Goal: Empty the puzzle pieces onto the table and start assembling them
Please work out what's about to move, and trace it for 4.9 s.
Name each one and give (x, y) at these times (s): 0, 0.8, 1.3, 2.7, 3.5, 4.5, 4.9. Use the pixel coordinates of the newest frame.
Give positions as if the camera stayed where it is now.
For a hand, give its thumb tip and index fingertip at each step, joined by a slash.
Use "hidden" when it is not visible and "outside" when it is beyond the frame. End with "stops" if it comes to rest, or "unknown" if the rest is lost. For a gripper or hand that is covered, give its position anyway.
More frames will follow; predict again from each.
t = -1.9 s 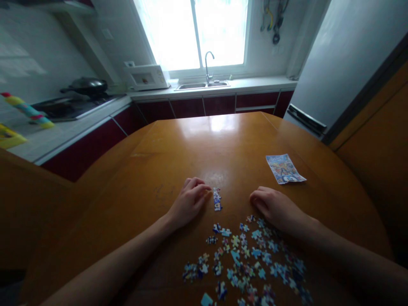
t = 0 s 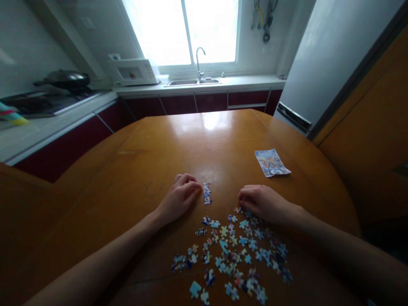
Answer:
left hand: (197, 190)/(201, 191) (197, 190)/(202, 190) (198, 191)/(203, 191) (198, 197)/(208, 192) (199, 198)/(209, 192) (200, 192)/(206, 184) (200, 192)/(206, 183)
right hand: (243, 203)/(242, 206) (248, 194)/(247, 195) (225, 223)/(221, 225) (205, 177)/(204, 178) (207, 179)/(205, 180) (214, 178)/(208, 183) (212, 180)/(207, 185)

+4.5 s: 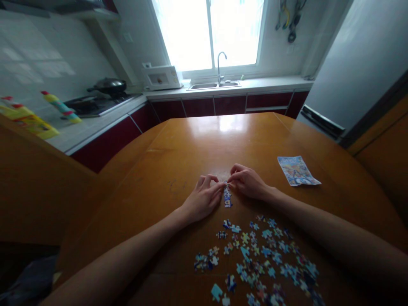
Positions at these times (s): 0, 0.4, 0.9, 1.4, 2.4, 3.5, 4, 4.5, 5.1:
right hand: (234, 181)/(228, 185) (232, 182)/(227, 187) (232, 181)/(227, 185) (233, 180)/(227, 185) (233, 179)/(228, 184) (238, 173)/(231, 176) stops

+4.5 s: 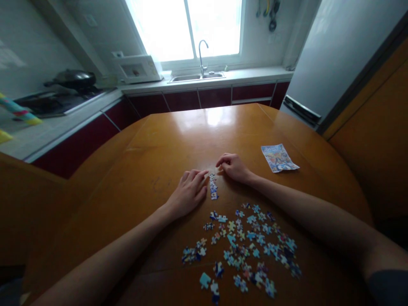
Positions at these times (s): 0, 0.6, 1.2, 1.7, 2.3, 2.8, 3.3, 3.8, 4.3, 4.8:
left hand: (204, 186)/(209, 173) (205, 186)/(209, 173) (205, 186)/(209, 173) (204, 186)/(209, 173) (206, 186)/(211, 174) (207, 186)/(213, 178) (206, 187)/(216, 178) (205, 186)/(213, 179) (205, 187)/(209, 178) (205, 187)/(210, 176)
right hand: (223, 165)/(216, 168) (223, 164)/(216, 167) (223, 164)/(216, 167) (223, 164)/(215, 167) (223, 164)/(216, 167) (222, 165)/(216, 168) (222, 165)/(215, 168) (227, 158)/(219, 158) (249, 189)/(240, 191) (244, 195)/(238, 195)

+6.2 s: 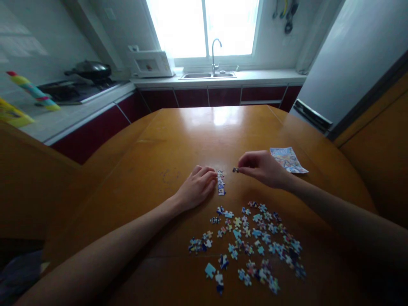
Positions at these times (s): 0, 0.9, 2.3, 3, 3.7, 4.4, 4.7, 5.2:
small jigsaw puzzle piece: (235, 170) (220, 169) stops
pale jigsaw puzzle piece: (274, 286) (274, 286) (274, 286) (274, 286) (274, 286) (274, 286) (274, 286) (255, 230)
left hand: (215, 181)/(219, 179) (217, 184)/(224, 177) (217, 182)/(219, 172) (205, 172)/(210, 164) (212, 181)/(214, 180) (210, 182)/(217, 179) stops
right hand: (237, 172)/(239, 173) (222, 168)/(220, 171) (226, 165)/(220, 170) (236, 151)/(229, 151) (267, 272)/(268, 274) (275, 283)/(271, 292) (278, 285)/(274, 292) (279, 286)/(273, 290)

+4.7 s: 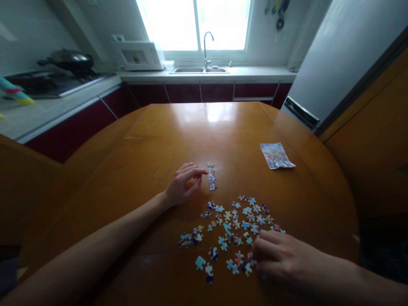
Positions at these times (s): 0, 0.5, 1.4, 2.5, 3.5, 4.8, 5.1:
pale jigsaw puzzle piece: (261, 274) (243, 224) (221, 159) (209, 162) stops
left hand: (201, 179)/(208, 176) (202, 180)/(208, 178) (206, 176)/(212, 171) (206, 178)/(214, 172) (206, 178)/(215, 172) (204, 174)/(211, 169) (202, 172)/(207, 166)
right hand: (264, 272)/(260, 278) (265, 273)/(259, 277) (221, 159)/(222, 159) (211, 160)/(208, 162) (210, 160)/(208, 161) (214, 160)/(209, 165) (220, 148)/(216, 152)

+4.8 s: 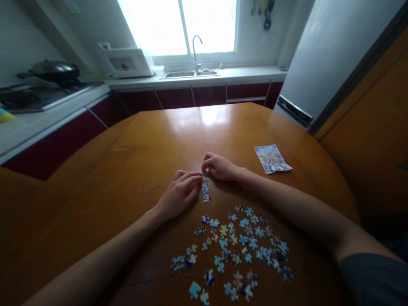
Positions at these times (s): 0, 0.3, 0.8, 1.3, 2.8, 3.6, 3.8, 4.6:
left hand: (197, 186)/(204, 179) (195, 183)/(200, 176) (195, 182)/(199, 175) (194, 181)/(198, 175) (180, 176)/(184, 170) (183, 180)/(189, 181) stops
right hand: (208, 168)/(202, 174) (213, 155)/(209, 160) (215, 155)/(210, 158) (216, 156)/(211, 156) (247, 162)/(241, 162) (248, 164)/(244, 162) stops

